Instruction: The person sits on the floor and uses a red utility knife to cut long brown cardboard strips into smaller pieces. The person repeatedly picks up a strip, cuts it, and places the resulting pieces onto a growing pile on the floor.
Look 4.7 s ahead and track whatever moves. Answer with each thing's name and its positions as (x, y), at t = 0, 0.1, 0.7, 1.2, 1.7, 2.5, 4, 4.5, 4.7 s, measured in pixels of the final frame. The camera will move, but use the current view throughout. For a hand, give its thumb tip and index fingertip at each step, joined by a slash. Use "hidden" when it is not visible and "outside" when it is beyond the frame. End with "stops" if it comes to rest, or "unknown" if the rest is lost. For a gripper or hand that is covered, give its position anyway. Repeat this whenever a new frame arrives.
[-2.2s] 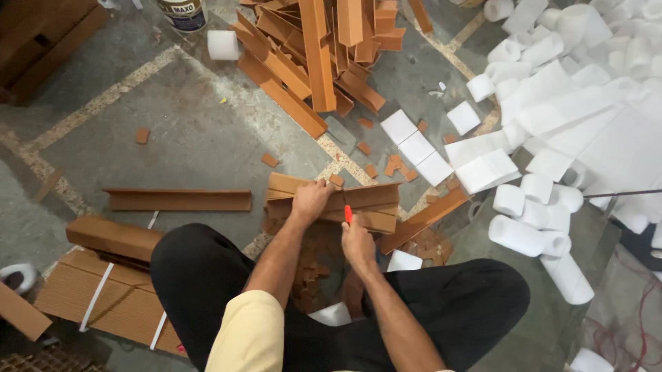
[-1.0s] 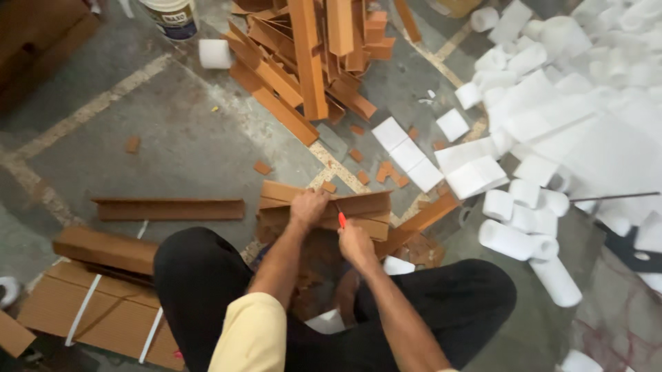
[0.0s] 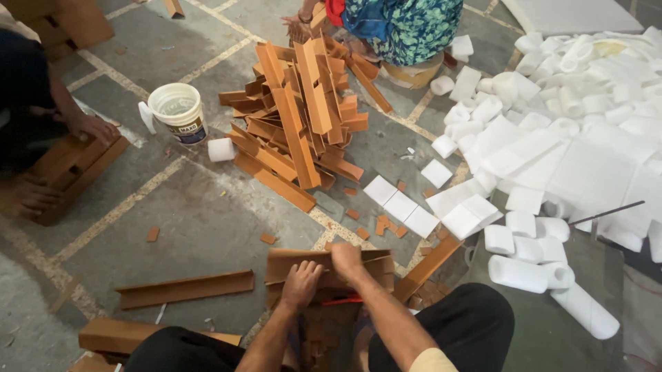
brown angled cardboard strip: (329, 257) (332, 239) (363, 233) (349, 243) (332, 263) (316, 97) (308, 103) stops
notched brown cardboard template strip: (329, 276) (331, 277) (320, 287) (320, 287) (320, 287) (320, 287) (304, 287) (305, 278) (316, 290)
left hand: (315, 277)/(318, 270) (315, 275)/(318, 267) (349, 241)/(349, 238) (336, 245)/(337, 242) (324, 259)/(322, 256) (278, 243)/(267, 230) (208, 299)/(206, 289) (214, 278)/(219, 274) (202, 262)/(207, 255)
right hand: (331, 250)/(328, 250) (341, 234)/(335, 236) (361, 245)/(359, 237) (346, 251)/(344, 247) (339, 293)/(336, 293) (338, 178)/(351, 160) (348, 274)/(343, 265) (350, 270)/(339, 266) (363, 278)/(356, 271)

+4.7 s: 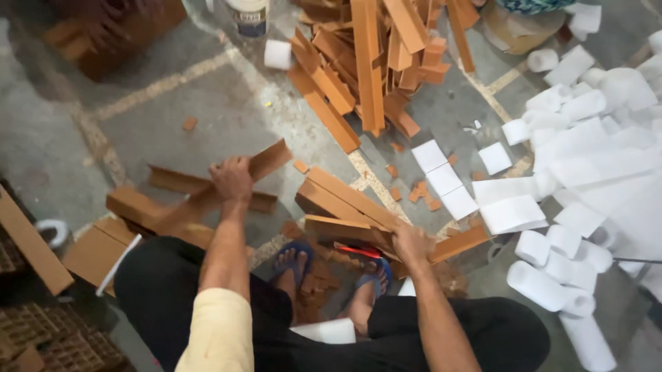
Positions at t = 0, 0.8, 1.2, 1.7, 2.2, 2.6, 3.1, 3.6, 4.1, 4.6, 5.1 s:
red utility knife: (359, 251) (359, 251) (359, 251) (359, 251) (359, 251) (359, 251) (359, 251) (369, 256) (363, 269) (368, 229) (359, 233)
brown angled cardboard strip: (222, 188) (348, 204) (363, 207) (353, 220) (345, 224) (354, 219) (353, 225) (356, 220) (352, 218) stops
notched brown cardboard template strip: (357, 231) (381, 248) (364, 247) (360, 245) (355, 240) (356, 235) (355, 237) (359, 228) (355, 222) (356, 226) (353, 219)
left hand: (246, 165)/(252, 159) (337, 203)/(337, 194) (352, 205)/(357, 202) (349, 217)/(346, 215) (294, 205)/(297, 205) (285, 205)/(284, 203) (284, 206)/(283, 207) (343, 215)/(343, 197) (341, 207)/(340, 208) (342, 209)/(343, 209) (343, 208)/(345, 208)
right hand: (396, 233)/(389, 224) (390, 246)/(380, 234) (388, 249)/(379, 240) (375, 237)/(368, 229) (385, 225)/(382, 219) (404, 228)/(429, 216) (407, 227)/(425, 217) (355, 265)/(347, 255) (362, 269)/(355, 262) (364, 237)/(371, 228) (354, 240)/(362, 237)

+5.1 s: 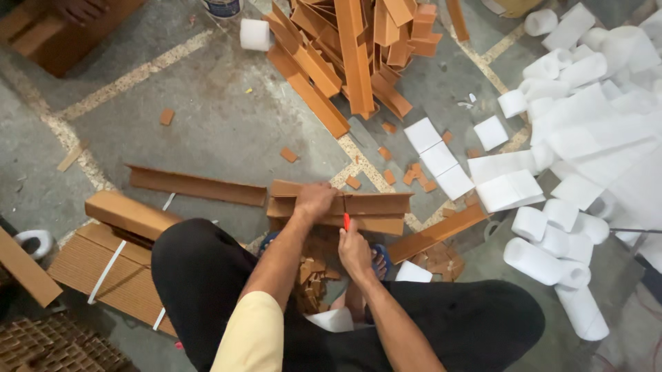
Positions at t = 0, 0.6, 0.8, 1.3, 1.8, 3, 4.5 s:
red utility knife: (346, 221) (344, 197) (345, 208) (355, 217) (356, 219) (347, 249) (348, 234)
brown angled cardboard strip: (339, 205) (341, 194) (341, 208) (340, 204) (340, 202) (335, 209) (390, 180)
left hand: (329, 196)/(332, 195) (333, 196)/(335, 192) (333, 195)/(333, 194) (334, 197)/(340, 192) (338, 196)/(340, 195) (334, 202)/(334, 201) (386, 199)/(388, 186)
right hand: (342, 229)/(350, 225) (347, 212)/(350, 209) (343, 216)/(350, 213) (351, 226)/(360, 225) (351, 225)/(361, 223) (347, 263)/(354, 260) (395, 188)/(392, 185)

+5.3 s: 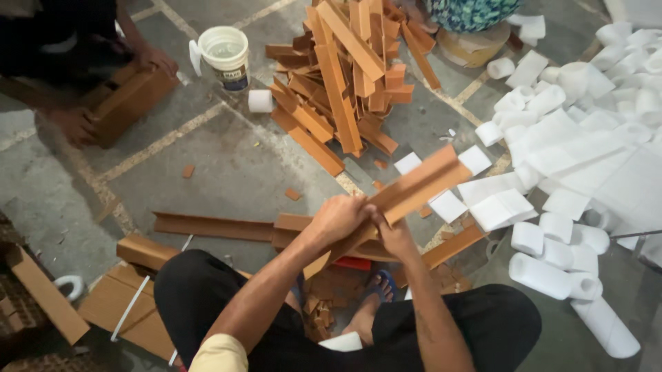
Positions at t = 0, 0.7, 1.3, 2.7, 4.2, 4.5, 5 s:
brown angled cardboard strip: (381, 210) (336, 184) (341, 80) (354, 66) stops
brown angled cardboard strip: (215, 227) (215, 227) (215, 227) (313, 224) (335, 235) stops
left hand: (370, 206)/(363, 206) (332, 186)/(333, 183) (282, 187)/(279, 180) (336, 217)/(341, 213) (273, 227)/(271, 224) stops
right hand: (376, 211)/(374, 215) (347, 264)/(335, 248) (378, 140)/(384, 127) (369, 254)/(358, 245) (388, 232)/(404, 214) stops

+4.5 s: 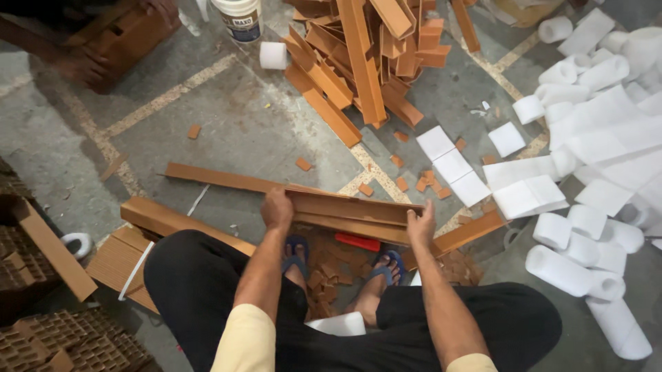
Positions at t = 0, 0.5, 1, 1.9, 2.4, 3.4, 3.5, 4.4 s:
red utility knife: (357, 242) (357, 242) (346, 239) (369, 223) (360, 220) (360, 206) (362, 217) (366, 207)
left hand: (282, 193)/(284, 190) (280, 193)/(279, 191) (337, 203)/(334, 185) (339, 197)/(339, 198) (342, 197)/(345, 197) (344, 196)/(345, 193) (344, 197)/(345, 194) (352, 197)/(353, 196)
right hand: (408, 209)/(428, 197) (405, 209)/(424, 196) (354, 245)/(350, 241) (369, 234)/(377, 218) (357, 231)/(365, 224) (358, 217)/(366, 218) (361, 228)/(369, 227) (364, 219)/(372, 219)

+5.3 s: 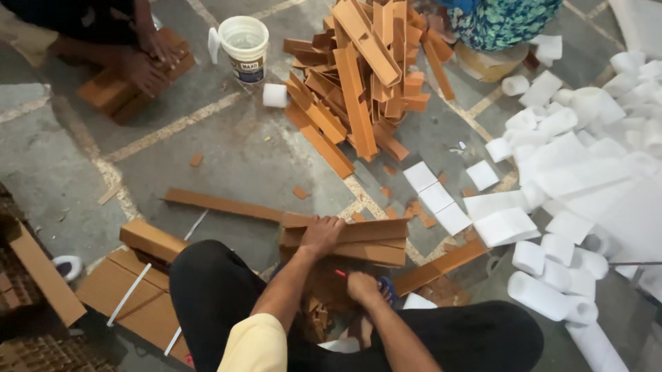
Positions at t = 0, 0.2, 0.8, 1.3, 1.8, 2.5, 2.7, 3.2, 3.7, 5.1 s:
brown angled cardboard strip: (344, 231) (348, 231) (358, 206) (396, 211) (394, 210) (372, 217) (334, 181) (376, 114) (348, 67) (348, 67)
brown angled cardboard strip: (225, 205) (225, 205) (225, 205) (225, 205) (225, 205) (225, 205) (225, 205) (225, 205) (220, 204) (340, 228)
left hand: (336, 235)/(340, 226) (331, 237)/(341, 219) (336, 235)/(340, 229) (389, 213)/(385, 208) (388, 210)/(385, 207) (365, 214)/(362, 212) (329, 181)/(330, 182) (284, 187)/(281, 185) (246, 207)/(232, 213) (301, 234)/(300, 228)
right hand: (349, 282)/(348, 276) (351, 247)/(352, 239) (369, 206)/(362, 199) (396, 211)/(397, 206) (392, 216)/(390, 213) (371, 234)/(371, 242) (351, 253)/(349, 241) (381, 171)/(380, 163) (361, 222)/(365, 209) (368, 237)/(368, 225)

